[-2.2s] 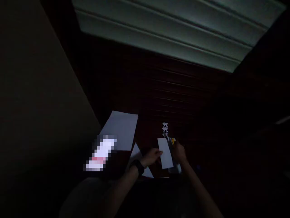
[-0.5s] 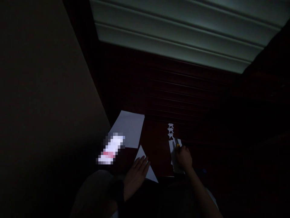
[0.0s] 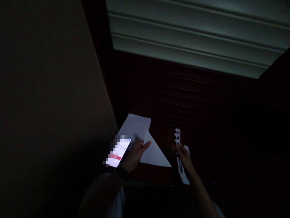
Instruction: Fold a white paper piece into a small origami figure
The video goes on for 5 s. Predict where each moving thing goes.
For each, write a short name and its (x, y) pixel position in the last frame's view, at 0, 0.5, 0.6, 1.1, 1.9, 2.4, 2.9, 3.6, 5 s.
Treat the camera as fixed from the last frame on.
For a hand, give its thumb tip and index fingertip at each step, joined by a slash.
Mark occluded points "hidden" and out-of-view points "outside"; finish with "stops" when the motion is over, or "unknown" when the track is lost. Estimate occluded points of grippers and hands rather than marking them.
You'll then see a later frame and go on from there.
white folded paper triangle: (151, 157) (151, 144) (152, 144) (156, 142) (151, 136) (151, 134) (157, 146) (151, 154) (147, 153)
yellow utility knife: (180, 146) (168, 136) stops
right hand: (178, 146)/(175, 148) (161, 146)/(163, 149) (162, 146)/(164, 149) (167, 143)/(168, 146) (156, 144)/(157, 135) (153, 144)/(153, 137) (165, 135)/(162, 135) (163, 138)/(161, 140) (161, 141)/(159, 146)

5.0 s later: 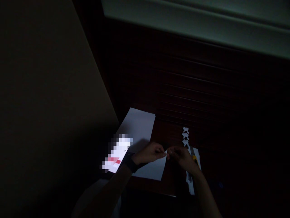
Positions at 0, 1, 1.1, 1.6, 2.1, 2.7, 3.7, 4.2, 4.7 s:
white folded paper triangle: (154, 168) (152, 170) (152, 170) (153, 166) (157, 162) (159, 163) (171, 142) stops
left hand: (167, 154)/(166, 157) (165, 152)/(165, 156) (165, 152)/(165, 156) (164, 146)/(168, 144) (161, 139)/(164, 138) (159, 135)/(159, 138) (169, 147)/(168, 134) (161, 136)/(164, 131) (157, 134)/(159, 134)
right hand: (171, 150)/(168, 155) (170, 151)/(166, 151) (170, 151)/(166, 151) (225, 149)/(225, 149) (252, 160)/(262, 157) (164, 163)/(164, 165) (178, 140)/(174, 146) (176, 148)/(174, 147) unknown

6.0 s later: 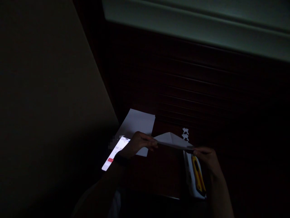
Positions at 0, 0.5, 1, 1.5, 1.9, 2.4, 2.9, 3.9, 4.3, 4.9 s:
white folded paper triangle: (172, 141) (177, 132) (179, 139) (175, 143) (171, 144) (168, 146) (169, 151) stops
left hand: (156, 143)/(158, 143) (164, 145)/(164, 148) (170, 157)/(170, 157) (164, 144)/(165, 143) (163, 141)/(162, 135) (164, 142)/(164, 140) (164, 147)/(161, 147) (163, 143)/(161, 138) (163, 142)/(162, 139) (163, 142)/(163, 139)
right hand: (193, 152)/(194, 150) (190, 141)/(192, 136) (187, 139)/(184, 134) (181, 141)/(180, 136) (172, 145)/(175, 138) (167, 147)/(171, 138) (177, 143)/(175, 138) (170, 147)/(175, 138) (171, 146)/(175, 138) (171, 145)/(177, 137)

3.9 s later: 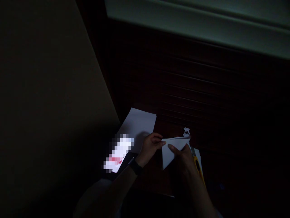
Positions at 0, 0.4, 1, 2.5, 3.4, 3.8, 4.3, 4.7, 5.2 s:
left hand: (165, 143)/(163, 138) (166, 142)/(164, 139) (166, 142)/(166, 139) (167, 143)/(167, 140) (167, 144)/(167, 141) (169, 147)/(168, 143) (168, 146)/(168, 143) (167, 145)/(167, 141) (162, 140)/(161, 136)
right hand: (173, 147)/(177, 138) (173, 146)/(177, 138) (173, 145)/(179, 137) (173, 146)/(181, 137) (181, 142)/(182, 139) (181, 142)/(186, 136) (179, 142)/(184, 136) (179, 142)/(182, 136) (173, 146)/(174, 141)

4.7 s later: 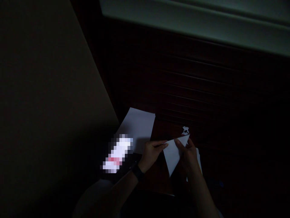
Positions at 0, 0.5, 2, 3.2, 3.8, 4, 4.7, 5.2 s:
white folded paper triangle: (174, 152) (170, 144) (169, 154) (169, 156) (168, 161) stops
left hand: (167, 145)/(167, 141) (161, 140)/(161, 135) (168, 144)/(171, 138) (168, 147)/(172, 139) (168, 147)/(172, 141) (169, 148)/(174, 142) stops
right hand: (178, 142)/(181, 136) (173, 145)/(174, 140) (171, 145)/(170, 142) (172, 144)/(170, 140) (179, 142)/(178, 140) (179, 142)/(178, 140) (181, 142)/(181, 142) (181, 141)/(181, 141)

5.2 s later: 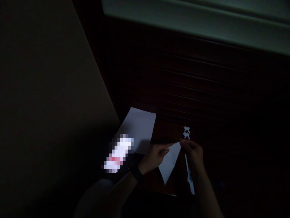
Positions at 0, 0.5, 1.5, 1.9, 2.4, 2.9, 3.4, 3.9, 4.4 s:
left hand: (170, 150)/(175, 143) (170, 150)/(175, 144) (168, 149)/(173, 141) (169, 149)/(173, 142) (170, 150)/(173, 142) (170, 153)/(174, 144) (172, 154)/(175, 145) (169, 148)/(171, 140) (167, 145)/(170, 139)
right hand: (182, 141)/(182, 142) (183, 141)/(184, 142) (180, 144)/(178, 146) (178, 145)/(180, 151) (181, 142)/(179, 146) (182, 142)/(183, 143) (185, 142)/(186, 143) (178, 143)/(177, 147) (179, 142)/(177, 146)

